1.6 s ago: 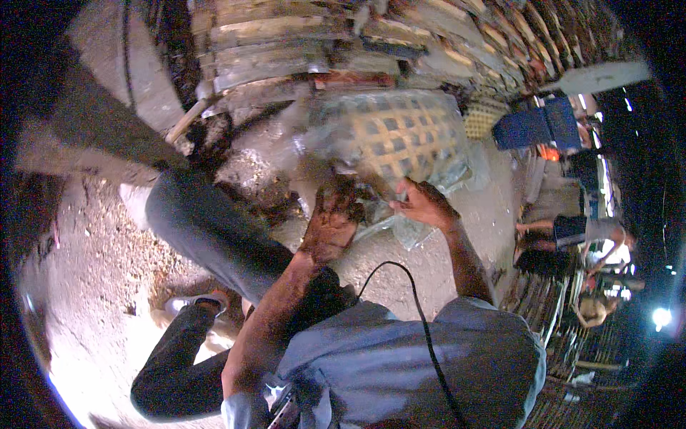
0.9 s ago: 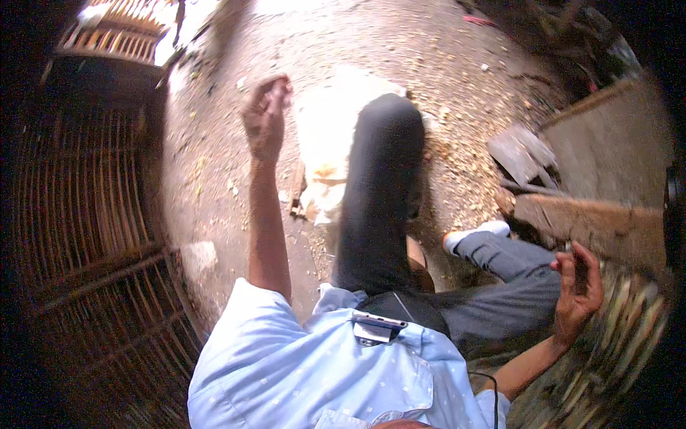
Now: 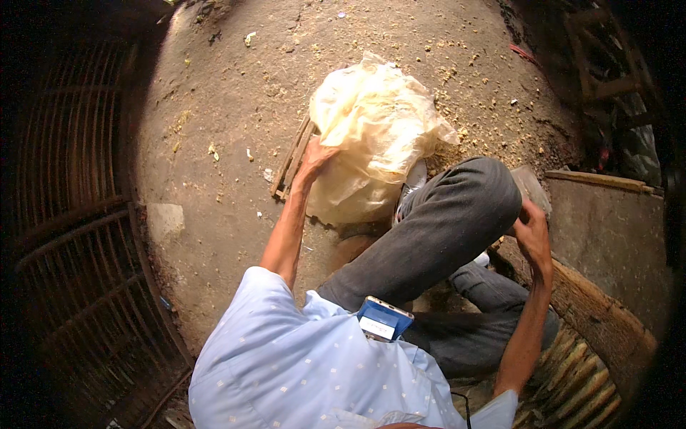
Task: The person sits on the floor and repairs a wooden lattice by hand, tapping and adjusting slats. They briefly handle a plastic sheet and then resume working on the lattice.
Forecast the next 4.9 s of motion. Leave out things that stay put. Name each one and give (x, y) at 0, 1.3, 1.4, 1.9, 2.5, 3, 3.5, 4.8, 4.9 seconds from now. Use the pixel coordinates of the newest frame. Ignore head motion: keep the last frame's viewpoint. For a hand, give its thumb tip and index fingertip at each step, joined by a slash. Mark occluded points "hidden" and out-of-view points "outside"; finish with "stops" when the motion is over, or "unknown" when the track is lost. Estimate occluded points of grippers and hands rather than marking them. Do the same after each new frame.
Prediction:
woven bamboo lattice panel: (298, 159) (298, 159) (298, 159) (298, 159) (298, 159) (298, 159) (358, 142) (211, 103) (217, 110)
crumpled yellowish plastic sheeting: (370, 134) (510, 121) (490, 107) (521, 117) (543, 132) (494, 98) (542, 124) (391, 128) (379, 151)
left hand: (343, 146)/(337, 138) (439, 141)/(435, 133) (508, 124)/(508, 114) (343, 152)/(323, 152) (396, 175)/(390, 161) (512, 121)/(516, 116) (332, 186)/(327, 198) (144, 165)/(164, 148) (140, 178)/(161, 157)
right hand: (506, 211)/(506, 200) (539, 161)/(547, 139) (511, 154)/(519, 125) (564, 156)/(577, 140) (578, 184)/(588, 172) (526, 143)/(539, 120) (586, 166)/(605, 154) (442, 153)/(444, 150) (429, 176)/(434, 164)

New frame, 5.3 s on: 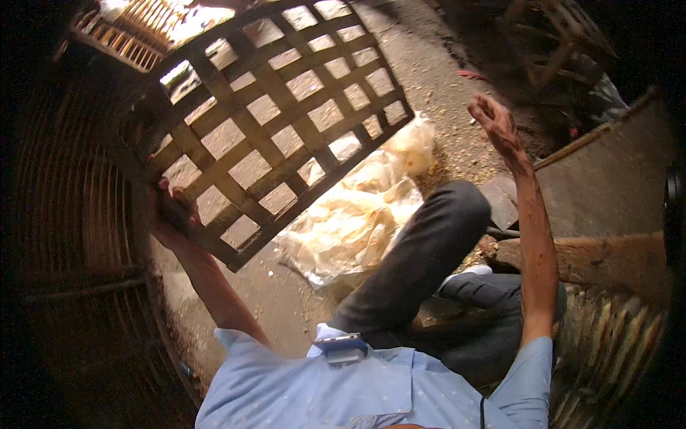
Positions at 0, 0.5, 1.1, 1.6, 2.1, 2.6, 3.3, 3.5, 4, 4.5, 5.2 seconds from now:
woven bamboo lattice panel: (268, 123) (502, 67) (569, 169) (557, 146) (545, 119) (534, 105) (524, 103) (537, 104) (532, 109) (532, 110) (538, 111)
left hand: (145, 199)/(151, 174) outside (453, 88)/(436, 76) (461, 140)/(459, 142) (460, 119)/(460, 116) (450, 112)/(448, 113) (413, 101)/(407, 104) (377, 76)/(384, 71) (382, 81)/(382, 84) (422, 103)/(419, 104) (443, 117)/(442, 116)
right hand: (471, 105)/(475, 98) (632, 141)/(612, 114) (591, 191)/(583, 181) (606, 192)/(596, 185) (606, 208)/(597, 198) (598, 206)/(591, 197) (593, 208)/(587, 193) (601, 207)/(592, 197) (599, 213)/(597, 204) (599, 209)/(593, 200) (600, 208)/(591, 201)

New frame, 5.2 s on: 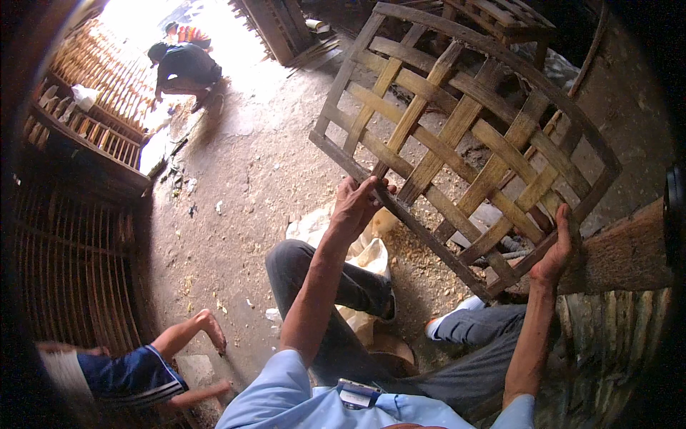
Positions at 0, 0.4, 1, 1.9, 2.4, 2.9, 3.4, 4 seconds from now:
left hand: (378, 180)/(379, 178) (379, 177)/(378, 176) (391, 182)/(395, 185) (396, 187)/(401, 189) (411, 211)/(403, 203) (407, 200)/(410, 201) (386, 189)/(394, 199) (391, 188)/(398, 191)
right hand: (568, 209)/(561, 201) (561, 212)/(554, 202) (558, 211)/(551, 200) (556, 208)/(550, 199) (544, 213)/(535, 207) (545, 213)/(539, 208) (546, 212)/(537, 207) (548, 211)/(538, 201)

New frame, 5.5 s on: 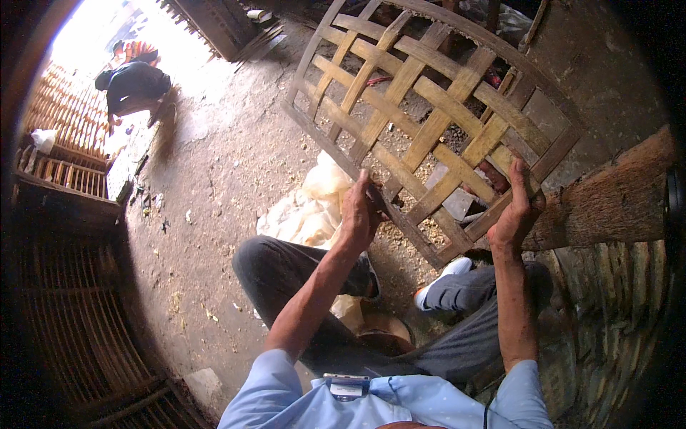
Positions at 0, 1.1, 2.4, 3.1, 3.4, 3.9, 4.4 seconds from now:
woven bamboo lattice panel: (429, 118) (436, 110) (435, 111) (408, 114) stops
left hand: (377, 183)/(378, 181) (379, 190)/(377, 178) (374, 175)/(381, 176) (348, 174)/(341, 163) (332, 167)/(337, 168) stops

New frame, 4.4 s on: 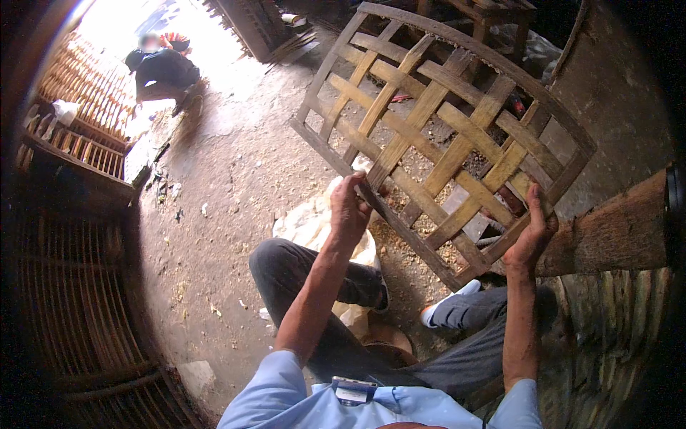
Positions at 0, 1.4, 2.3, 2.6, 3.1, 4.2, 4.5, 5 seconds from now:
woven bamboo lattice panel: (439, 137) (440, 128) (364, 132) (365, 124) (434, 135) (418, 127) (427, 123) (435, 127)
left hand: (356, 175)/(363, 175) (375, 184)/(380, 188) (303, 165)/(305, 167) (279, 161)/(294, 172) (390, 192)/(393, 183) (380, 185)/(383, 186) (383, 183)/(385, 182) (407, 197)/(397, 186)
right hand: (536, 186)/(528, 179) (547, 185)/(540, 178) (503, 201)/(530, 166) (503, 189)/(536, 161) (505, 197)/(489, 185) (481, 219)/(464, 216) (496, 211)/(478, 204) (511, 204)/(484, 200)

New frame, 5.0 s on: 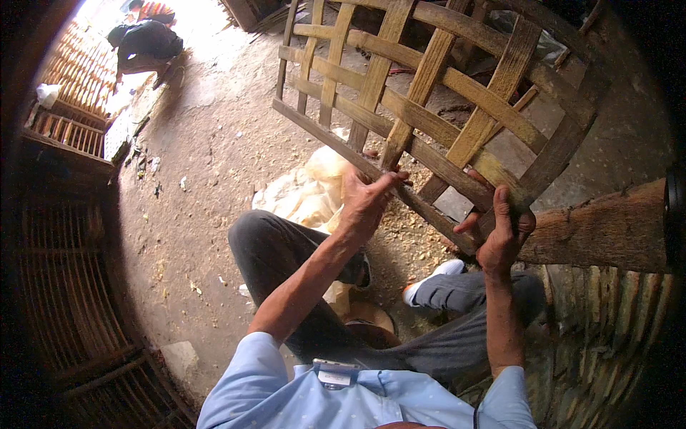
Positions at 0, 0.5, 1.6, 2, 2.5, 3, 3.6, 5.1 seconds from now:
woven bamboo lattice panel: (429, 99) (417, 92) (417, 85) (408, 90) (407, 88) (408, 87) (394, 89) (411, 93)
left hand: (394, 171)/(383, 158) (333, 140)/(340, 145) (334, 135)/(345, 139) (307, 134)/(310, 133) (309, 137)/(318, 142) (306, 137)/(314, 145) (293, 132)/(304, 139) (329, 140)/(334, 145)
right hand: (507, 186)/(478, 179) (508, 185)/(480, 184) (515, 187)/(488, 182) (511, 184)/(484, 183) (509, 187)/(484, 185) (508, 191)/(485, 187) (503, 194)/(483, 192) (495, 194)/(472, 192)

